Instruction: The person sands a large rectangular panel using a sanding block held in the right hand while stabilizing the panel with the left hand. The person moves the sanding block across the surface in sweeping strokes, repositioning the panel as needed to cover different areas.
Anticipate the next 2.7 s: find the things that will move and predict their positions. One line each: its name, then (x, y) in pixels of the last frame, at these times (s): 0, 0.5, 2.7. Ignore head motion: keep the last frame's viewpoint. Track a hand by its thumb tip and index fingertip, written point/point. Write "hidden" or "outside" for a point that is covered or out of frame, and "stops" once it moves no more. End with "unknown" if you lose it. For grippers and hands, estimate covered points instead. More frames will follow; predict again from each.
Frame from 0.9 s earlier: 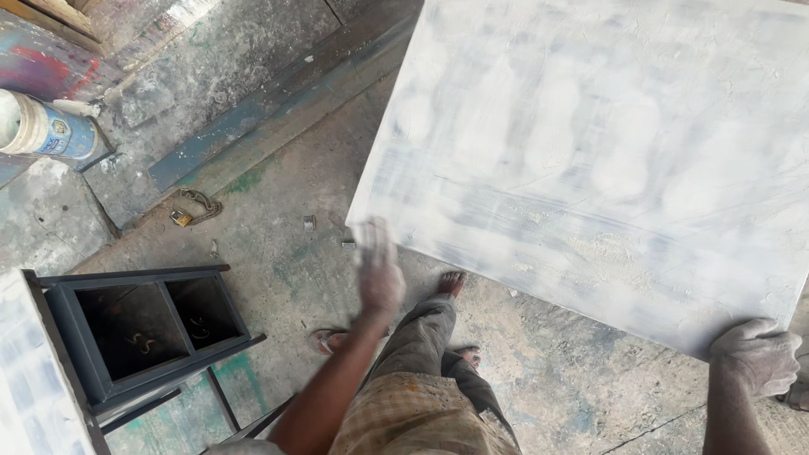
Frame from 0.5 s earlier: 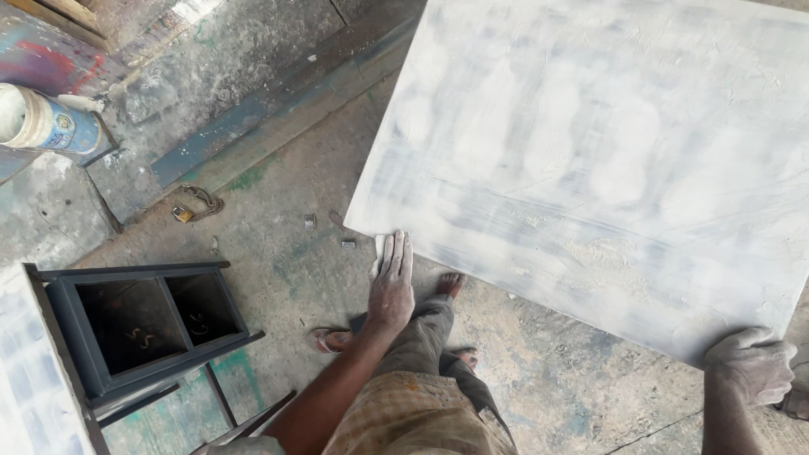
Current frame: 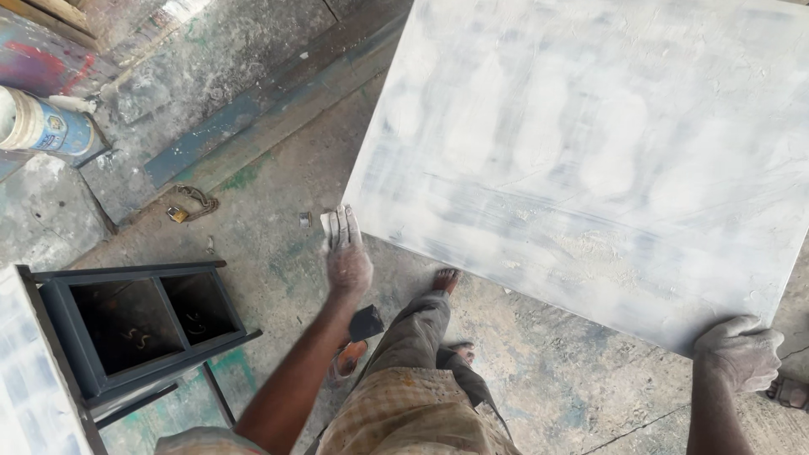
small white sanding pad: (332, 226) (331, 221) outside
left hand: (366, 255)/(367, 216) (348, 232)/(350, 200) outside

